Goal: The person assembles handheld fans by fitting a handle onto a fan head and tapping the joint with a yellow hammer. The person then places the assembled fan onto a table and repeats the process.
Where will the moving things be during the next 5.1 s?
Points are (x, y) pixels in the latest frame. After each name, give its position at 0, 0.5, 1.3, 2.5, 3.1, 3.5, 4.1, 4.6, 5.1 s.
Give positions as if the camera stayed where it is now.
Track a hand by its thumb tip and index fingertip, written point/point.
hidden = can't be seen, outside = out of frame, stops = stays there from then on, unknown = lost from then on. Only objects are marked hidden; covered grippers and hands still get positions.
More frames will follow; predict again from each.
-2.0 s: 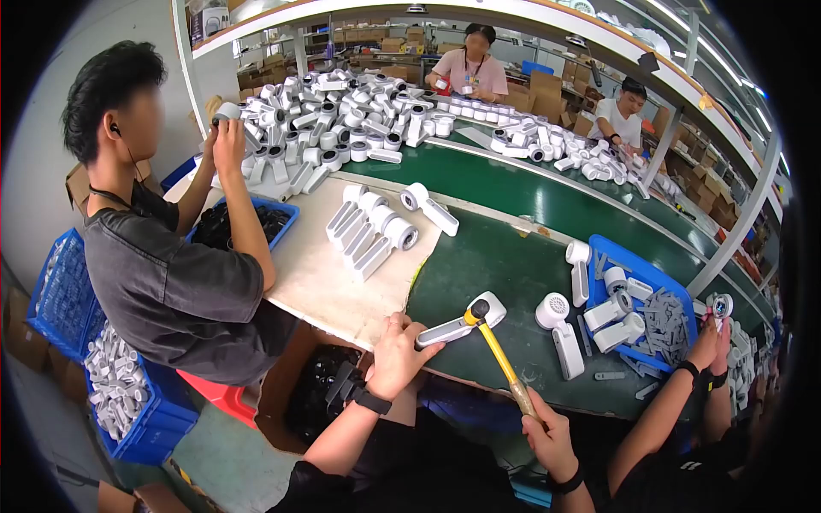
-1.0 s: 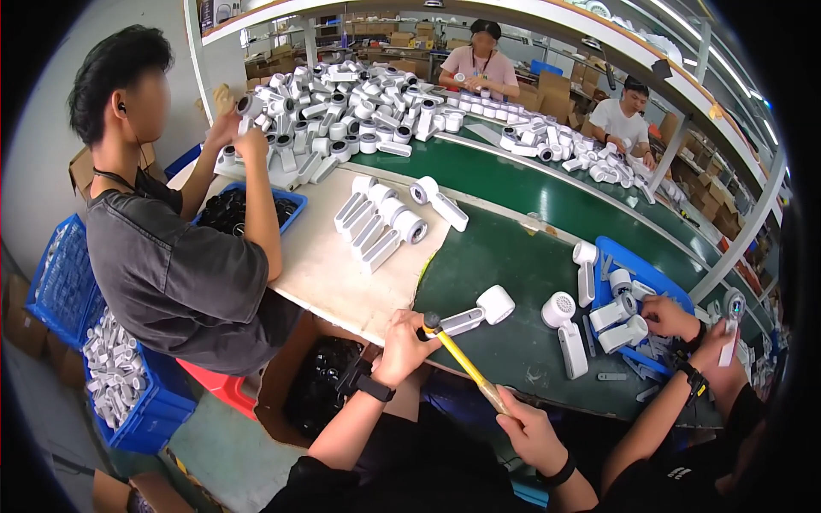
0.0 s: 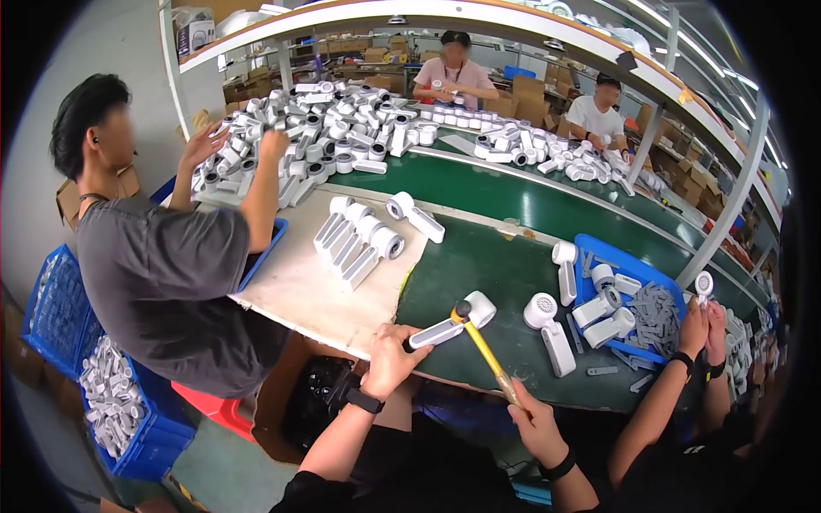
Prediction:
yellow hammer: (489, 357) (580, 382) (509, 376) (481, 360) (462, 373) (482, 360) (474, 370) (500, 360) (497, 357)
white handheld fan: (452, 326) (364, 287) stops
white handheld fan: (550, 331) (550, 331) (467, 331) (464, 333) (466, 330) (465, 333) (465, 331) (465, 333) (448, 333)
left hand: (426, 349)/(418, 336) (379, 322)/(366, 300) (442, 351)/(438, 334) (437, 358)/(428, 342) (438, 359)/(426, 343) (438, 357)/(430, 340) (437, 357)/(426, 341) (435, 355)/(428, 340) (401, 334)/(416, 336)
right hand: (513, 411)/(517, 378) (579, 433)/(593, 407) (528, 436)/(536, 403) (515, 423)/(514, 390) (509, 423)/(506, 389) (515, 419)/(513, 387) (508, 427)/(508, 394) (525, 415)/(528, 384) (522, 420)/(523, 386)

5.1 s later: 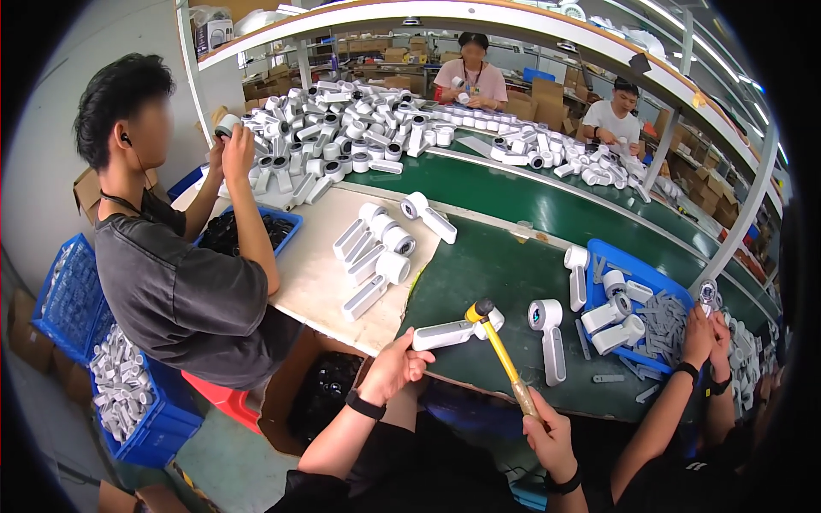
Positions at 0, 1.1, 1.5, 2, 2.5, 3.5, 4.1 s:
yellow hammer: (505, 358) (452, 371) (498, 350) (509, 356) (554, 393) (523, 369) (509, 372)
white handheld fan: (458, 331) (460, 322) (458, 324) (440, 307) (401, 284) stops
white handheld fan: (549, 337) (549, 337) (549, 337) (549, 337) (549, 337) (507, 330) (506, 333)
left hand: (412, 330)/(427, 333) (441, 344)/(432, 329) (439, 345)/(431, 331) (419, 331)/(408, 318) (521, 371)/(515, 334) (480, 351)/(475, 338) (468, 356)/(464, 343)
right hand: (526, 422)/(529, 389) (492, 425)/(489, 392) (517, 417)/(521, 384) (528, 422)/(535, 389) (551, 451)/(563, 427) (539, 431)/(546, 398) (535, 434)/(541, 398)

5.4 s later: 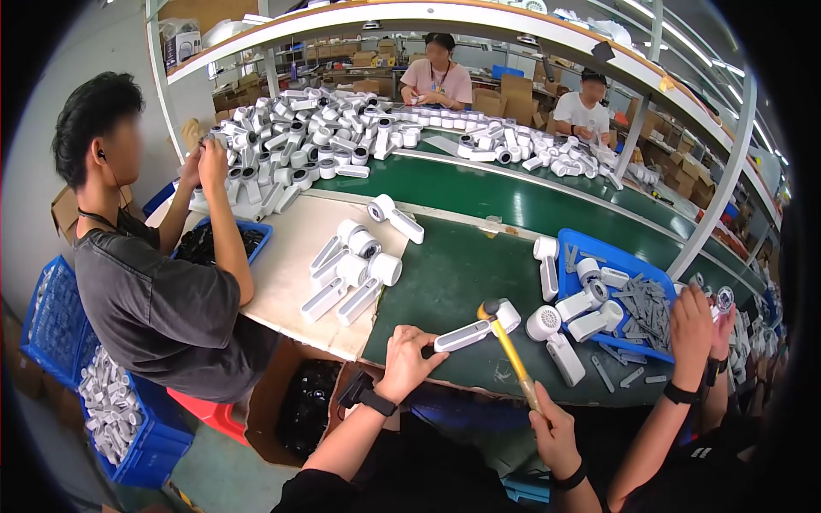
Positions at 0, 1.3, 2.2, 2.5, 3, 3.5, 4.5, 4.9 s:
yellow hammer: (514, 358) (471, 349) (453, 354) (477, 343) (483, 358) (584, 384) (501, 383) (483, 363)
white handheld fan: (477, 330) (443, 318) (444, 316) (442, 316) (394, 288) (369, 262) stops
white handheld fan: (555, 341) (555, 341) (555, 341) (555, 341) (555, 341) (555, 341) (463, 333) (457, 331)
left hand: (443, 355)/(437, 341) (418, 338)/(410, 328) (417, 342)/(407, 330) (418, 339)/(410, 328) (377, 316)/(364, 307) (384, 295)/(369, 275) (438, 356)/(436, 338) (433, 351)/(430, 338)
right hand: (531, 416)/(537, 382) (501, 404)/(504, 372) (488, 414)/(485, 380) (504, 404)/(507, 370) (506, 417)/(509, 386) (578, 440)/(594, 414) (517, 443)/(522, 412) (513, 423)/(515, 390)

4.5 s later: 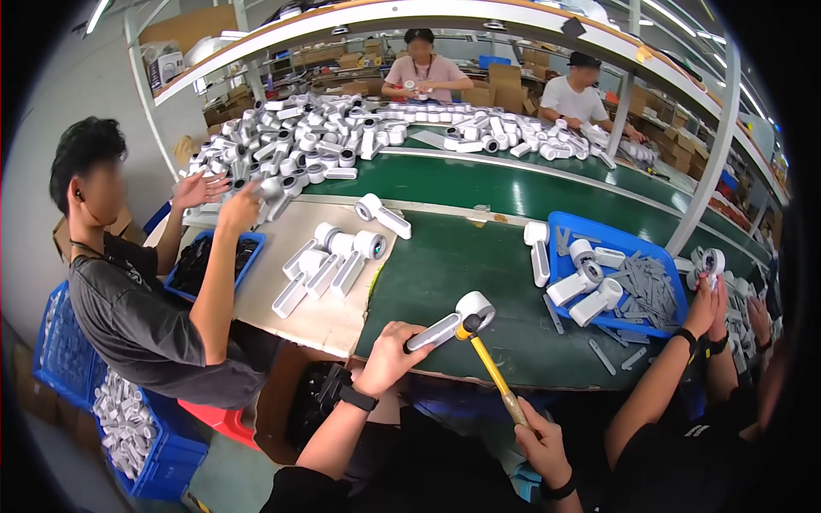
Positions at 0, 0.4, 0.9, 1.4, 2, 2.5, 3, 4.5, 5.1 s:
yellow hammer: (495, 372) (474, 352) (467, 356) (457, 350) (457, 350) (454, 359) (470, 357) (445, 314) (410, 331)
white handheld fan: (452, 324) (446, 323) (446, 322) (447, 322) (446, 323) (448, 324) (448, 323) (405, 304) (404, 302)
left hand: (430, 349)/(427, 331) (424, 344)/(421, 332) (420, 350)/(410, 336) (422, 352)/(409, 341) (421, 352)/(409, 342) (421, 353)/(411, 342) (421, 351)/(411, 339) (391, 319)/(383, 308) (387, 329)/(374, 317)
right hand: (515, 432)/(519, 401) (509, 412)/(508, 378) (502, 411)/(500, 378) (498, 413)/(493, 377) (498, 415)/(492, 379) (497, 417)/(493, 383) (507, 413)/(507, 380) (475, 381)/(474, 346) (456, 385)/(447, 351)

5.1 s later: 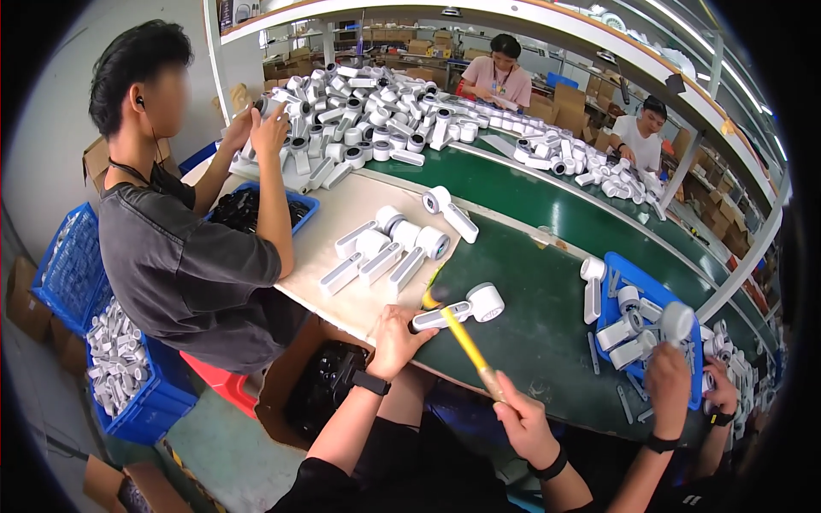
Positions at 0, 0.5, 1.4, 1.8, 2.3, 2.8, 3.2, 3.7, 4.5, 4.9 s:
yellow hammer: (467, 344) (494, 339) (595, 420) (569, 407) (530, 385) (528, 375) (519, 374) (516, 369) (524, 371) (541, 369)
white handheld fan: (459, 310) (459, 311) (425, 272) stops
white handheld fan: hidden (578, 363) (578, 363) (550, 352) (511, 333) (507, 338) stops
left hand: (433, 333)/(422, 318) (433, 333)/(424, 317) (493, 336)/(499, 310) (531, 400)/(540, 358) (483, 357)/(479, 341) (479, 354)/(475, 342) (474, 358)/(471, 341) stops
right hand: (498, 407)/(499, 373) (516, 403)/(522, 368) (581, 474)/(596, 453) (559, 466)/(572, 441) (536, 447)/(546, 417) (543, 435)/(551, 403) (535, 436)/(543, 404) (534, 439)/(539, 406) (536, 438)/(545, 405) (553, 427)/(563, 394)

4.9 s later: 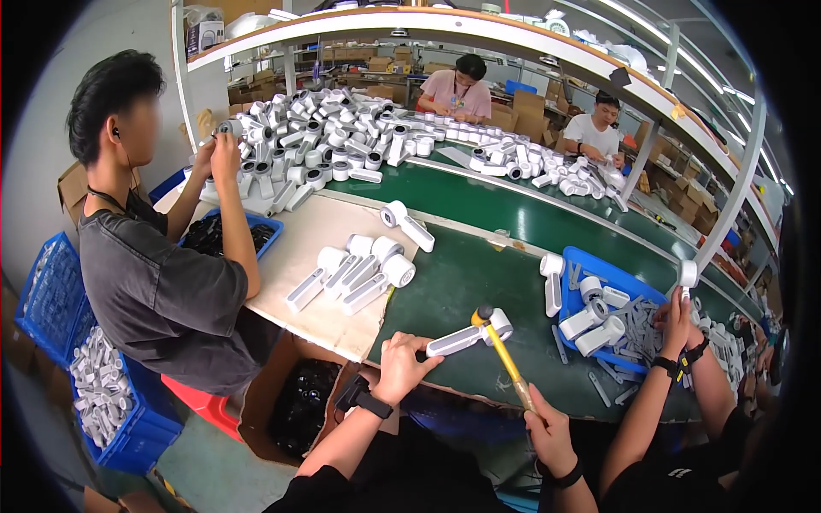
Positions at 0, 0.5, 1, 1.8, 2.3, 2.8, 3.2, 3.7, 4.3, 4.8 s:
yellow hammer: (507, 360) (523, 355) (468, 357) (425, 368) (465, 347) (491, 362) (532, 380) (556, 395) (526, 381) (495, 357)
white handheld fan: (471, 335) (455, 331) (426, 322) (430, 319) (424, 323) (392, 285) (380, 269) stops
white handheld fan: (584, 318) (584, 318) (584, 318) (584, 318) (584, 318) (584, 318) (584, 318) (577, 319) (493, 322) (470, 325)
left hand: (441, 358)/(434, 343) (433, 345)/(430, 328) (408, 339)/(398, 327) (409, 343)/(396, 326) (405, 344)/(396, 331) (371, 302)/(362, 288) (440, 296)/(441, 271) (563, 337)/(564, 311) (459, 325)/(458, 326) (443, 343)/(437, 332)
right hand: (527, 414)/(532, 381) (535, 419)/(540, 386) (502, 414)/(502, 380) (465, 416)/(461, 384) (491, 402)/(491, 371) (504, 419)/(511, 390) (529, 439)/(543, 412) (546, 453)/(561, 427) (524, 445)/(535, 416) (511, 420)/(519, 384)

